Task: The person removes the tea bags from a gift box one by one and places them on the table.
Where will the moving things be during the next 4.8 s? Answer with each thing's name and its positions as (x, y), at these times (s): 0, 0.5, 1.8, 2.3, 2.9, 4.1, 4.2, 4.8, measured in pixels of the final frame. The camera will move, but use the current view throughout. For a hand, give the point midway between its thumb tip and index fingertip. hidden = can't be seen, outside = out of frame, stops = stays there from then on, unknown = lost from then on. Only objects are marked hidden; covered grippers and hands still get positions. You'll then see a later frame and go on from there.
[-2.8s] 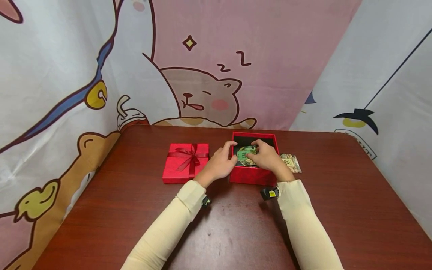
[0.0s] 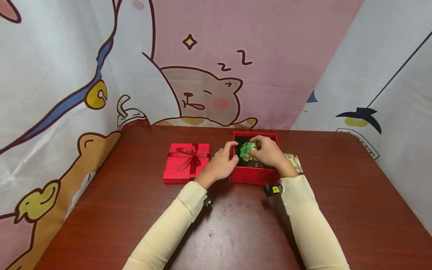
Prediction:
tea bag with bright green label: (248, 152) (252, 150) (264, 149) (271, 148) (284, 147) (303, 153) (304, 153) (309, 155)
right hand: (255, 146) (259, 146) (272, 146) (280, 144) (296, 143) (316, 148) (317, 148) (323, 151)

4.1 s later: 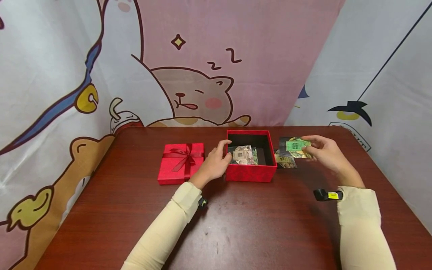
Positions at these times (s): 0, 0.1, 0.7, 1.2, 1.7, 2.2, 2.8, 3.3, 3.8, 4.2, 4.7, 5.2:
tea bag with bright green label: (296, 148) (297, 147) (303, 149) (309, 152) (312, 154) (312, 156) (314, 156) (316, 156) (313, 156) (312, 155) (310, 154) (308, 156)
right hand: (308, 143) (309, 143) (315, 146) (317, 148) (320, 150) (321, 152) (324, 153) (324, 153) (322, 154) (321, 153) (324, 152) (326, 152)

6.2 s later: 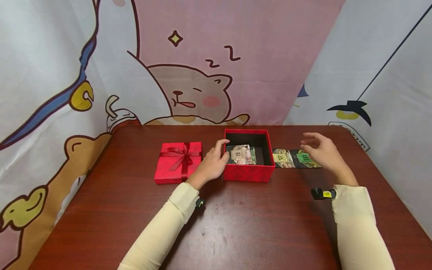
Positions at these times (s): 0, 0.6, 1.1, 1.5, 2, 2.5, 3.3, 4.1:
right hand: (308, 139) (293, 136) (280, 135) (273, 137) (268, 135) (256, 137) (251, 138) (247, 142)

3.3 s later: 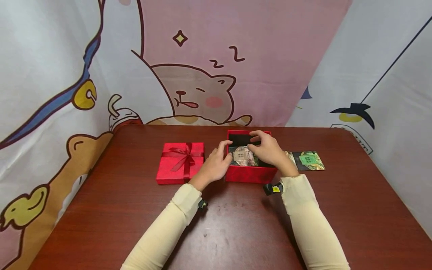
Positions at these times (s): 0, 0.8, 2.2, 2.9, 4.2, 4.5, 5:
tea bag with pale pink label: (243, 156) (243, 156) (242, 155) (240, 154) (243, 150) (246, 149) (253, 148)
right hand: (254, 139) (250, 144) (250, 144) (245, 148) (250, 146) (253, 145) (262, 144)

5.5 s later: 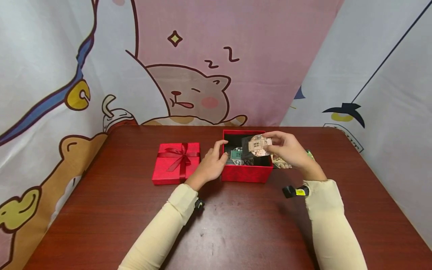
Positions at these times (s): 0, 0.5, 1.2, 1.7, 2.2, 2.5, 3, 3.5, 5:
tea bag with pale pink label: (257, 146) (269, 146) (289, 148) (303, 148) (312, 150) (314, 151) (318, 150) (323, 151) (331, 156)
right hand: (268, 142) (281, 142) (301, 145) (316, 145) (324, 148) (327, 148) (330, 148) (335, 148) (345, 152)

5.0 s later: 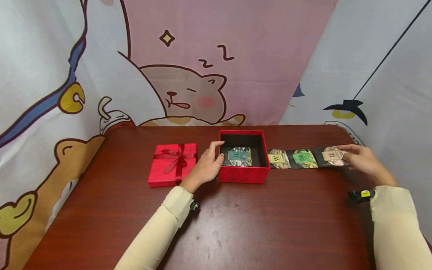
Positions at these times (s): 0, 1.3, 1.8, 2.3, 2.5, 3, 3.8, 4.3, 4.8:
right hand: (346, 151) (345, 149) (343, 145) (332, 133) (322, 132) (303, 132) (273, 133) (253, 137) (247, 139)

